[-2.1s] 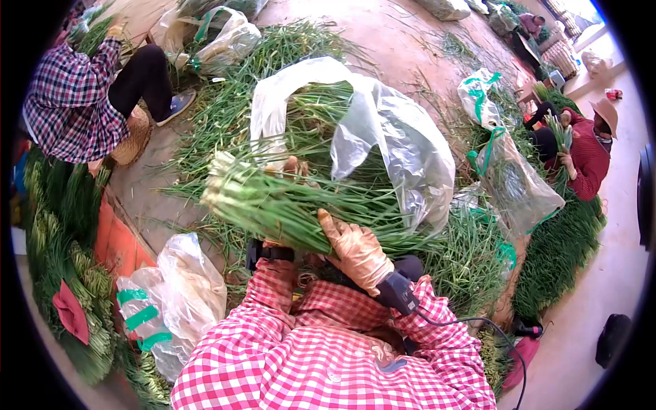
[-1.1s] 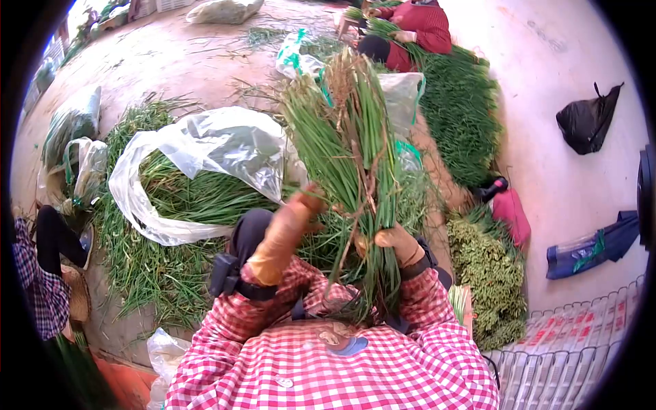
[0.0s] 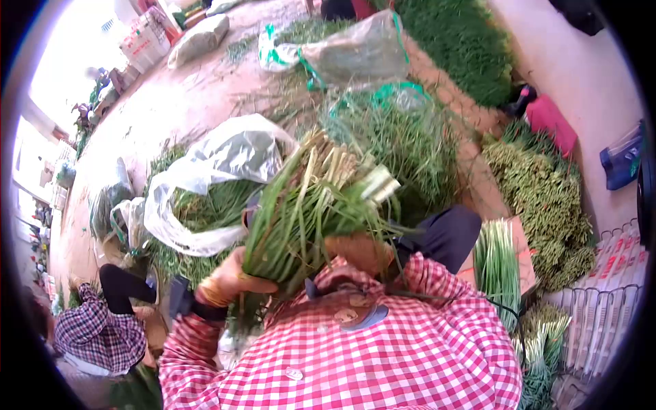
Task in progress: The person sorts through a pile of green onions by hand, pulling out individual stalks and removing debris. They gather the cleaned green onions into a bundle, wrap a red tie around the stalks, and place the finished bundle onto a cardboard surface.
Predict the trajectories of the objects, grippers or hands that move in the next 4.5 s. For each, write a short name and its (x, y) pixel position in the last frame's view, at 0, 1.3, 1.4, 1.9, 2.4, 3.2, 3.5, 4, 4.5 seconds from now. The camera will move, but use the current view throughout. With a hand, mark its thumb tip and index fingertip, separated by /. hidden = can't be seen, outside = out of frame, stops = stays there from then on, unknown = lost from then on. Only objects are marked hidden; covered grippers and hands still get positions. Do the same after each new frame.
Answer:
bunch of green onions: (305, 210) (300, 230) (301, 228) (311, 235) (301, 237) (310, 233) (315, 259) (318, 240) (323, 235)
smaller handful of green onions: hidden hidden hidden hidden hidden (252, 229) (186, 246) (211, 210) (229, 204)
left hand: (271, 293)/(282, 245) (284, 296)/(289, 262) (277, 288)/(287, 265) (270, 273)/(286, 267) (264, 294)/(282, 286) (215, 241)/(251, 208) (169, 247)/(180, 226) (209, 191)/(196, 173) (312, 279)/(321, 267)
right hand: (320, 247)/(308, 221) (338, 227)/(321, 206) (332, 200)/(317, 187) (369, 160)/(346, 160) (439, 103)/(439, 102) (334, 201)/(305, 187) (357, 187)/(318, 186) (346, 182)/(309, 194) (365, 140)/(338, 148)

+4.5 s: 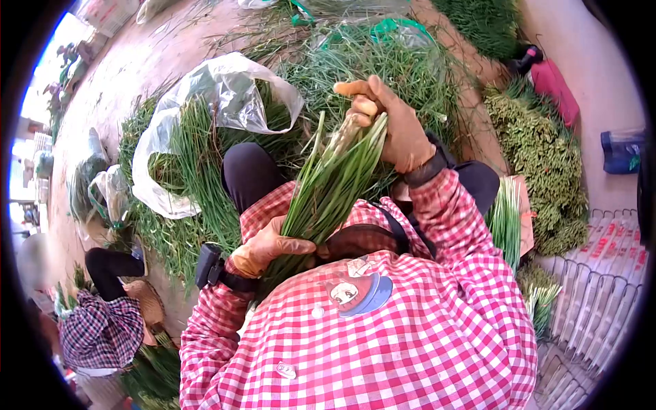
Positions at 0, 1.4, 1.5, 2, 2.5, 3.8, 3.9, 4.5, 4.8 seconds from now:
bunch of green onions: (328, 195) (309, 201) (313, 206) (328, 166) (330, 179) (292, 184) (293, 178) (298, 202) (280, 193)
left hand: (315, 248)/(324, 230) (297, 236)/(304, 223) (288, 233)/(303, 224) (323, 224)/(309, 187) (308, 226)/(328, 221) (303, 227)/(298, 212) (310, 232)/(304, 214) (272, 244)/(281, 230) (289, 247)/(285, 220)
right hand: (383, 74)/(345, 83) (335, 144)/(337, 142) (346, 115)/(343, 120) (362, 137)/(323, 162) (354, 144)/(318, 151) (384, 82)/(388, 41) (327, 198)/(317, 129) (389, 78)/(392, 76) (362, 128)/(361, 125)

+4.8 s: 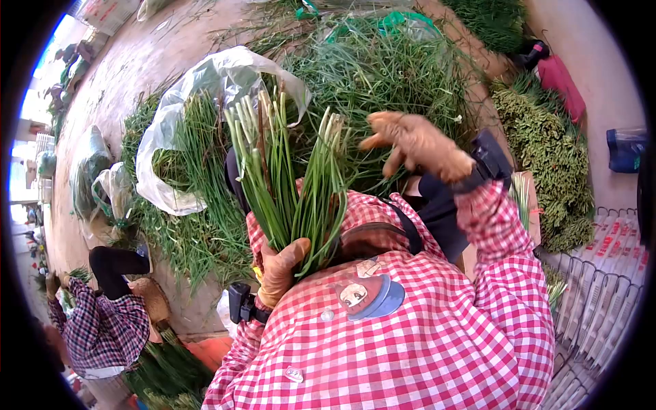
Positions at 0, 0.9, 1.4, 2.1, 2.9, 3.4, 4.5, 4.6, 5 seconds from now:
bunch of green onions: (290, 190) (302, 190) (306, 175) (303, 186) (307, 182) (311, 188) (322, 190) stops
left hand: (300, 246)/(295, 217) (305, 231)/(300, 207) (325, 240)/(313, 213) (295, 231)/(291, 211) (302, 238)/(300, 220) (300, 223)/(305, 213) (296, 229)/(308, 217) stops
right hand: (377, 122)/(374, 119) (416, 64)/(423, 61) (344, 174)/(343, 120) (340, 181)/(349, 135) (340, 191)/(346, 159) (343, 157)/(346, 143) (363, 144)/(356, 140) (374, 114)/(368, 110) (390, 160)/(388, 131)

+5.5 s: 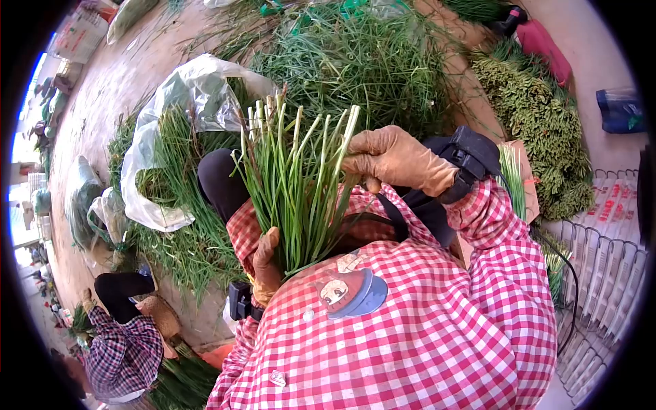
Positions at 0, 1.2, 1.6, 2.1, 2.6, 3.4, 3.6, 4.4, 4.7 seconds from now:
bunch of green onions: (295, 190) (296, 195) (291, 195) (313, 188) (294, 188) (306, 199) (320, 203) (309, 188) (315, 193)
left hand: (270, 235)/(288, 220) (265, 235)/(283, 219) (264, 241)/(280, 222) (285, 243)/(296, 226) (274, 239)/(288, 218) (261, 230)/(285, 215) (298, 241)/(289, 215) (271, 234)/(289, 218) (283, 241)/(293, 217)
right hand: (343, 164)/(343, 168) (400, 78)/(400, 80) (357, 181)/(336, 175) (464, 58)/(444, 60) (325, 162)/(325, 155) (299, 176)/(295, 151) (309, 137)/(309, 120) (372, 76)/(364, 58) (309, 158)/(305, 148)

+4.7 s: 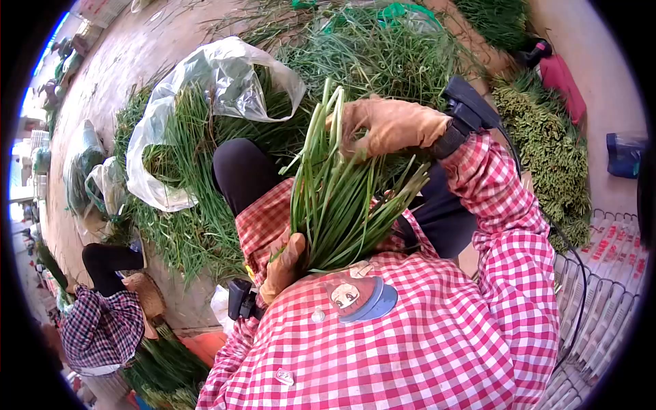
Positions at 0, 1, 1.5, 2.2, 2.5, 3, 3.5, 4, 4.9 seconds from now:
bunch of green onions: (338, 195) (326, 190) (309, 183) (321, 196) (321, 190) (350, 188) (329, 181) (344, 184) (337, 185)
left hand: (300, 239)/(312, 216) (287, 229)/(303, 220) (282, 233)/(290, 216) (288, 232)/(304, 220) (281, 225)/(296, 211) (315, 237)/(317, 214) (298, 230)/(301, 216) (302, 236)/(306, 218) (292, 230)/(302, 217)
right hand: (342, 159)/(337, 149) (461, 77)/(468, 75) (313, 177)/(319, 184) (302, 159)/(310, 165) (335, 136)/(348, 149) (364, 89)/(374, 87) (400, 97)/(401, 65) (391, 59)/(381, 39) (447, 28)/(432, 25)

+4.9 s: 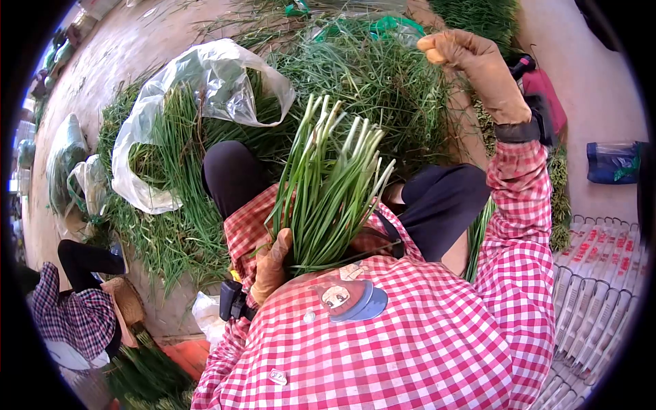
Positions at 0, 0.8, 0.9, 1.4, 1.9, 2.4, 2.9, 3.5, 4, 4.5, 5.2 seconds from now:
bunch of green onions: (328, 190) (324, 188) (317, 195) (330, 194) (327, 197) (321, 200) (326, 195) (325, 200) (325, 191) (358, 189) (339, 197)
left hand: (284, 233)/(293, 221) (281, 229)/(302, 225) (283, 229)/(304, 226) (279, 233)/(295, 233) (281, 234)/(285, 230) (269, 229)/(287, 226) (283, 231)/(292, 222) (280, 228)/(297, 226) (284, 226)/(294, 215) (318, 236)/(291, 184) (308, 234)/(316, 220)
right hand: (443, 45)/(428, 41) (315, 256)/(317, 252) (342, 233)/(332, 255) (372, 137)/(376, 112) (433, 302)/(409, 310) (346, 135)/(341, 137) (409, 107)/(408, 90) (364, 310)/(366, 315) (367, 201)/(339, 210) (353, 158)/(309, 151) (452, 64)/(434, 62)

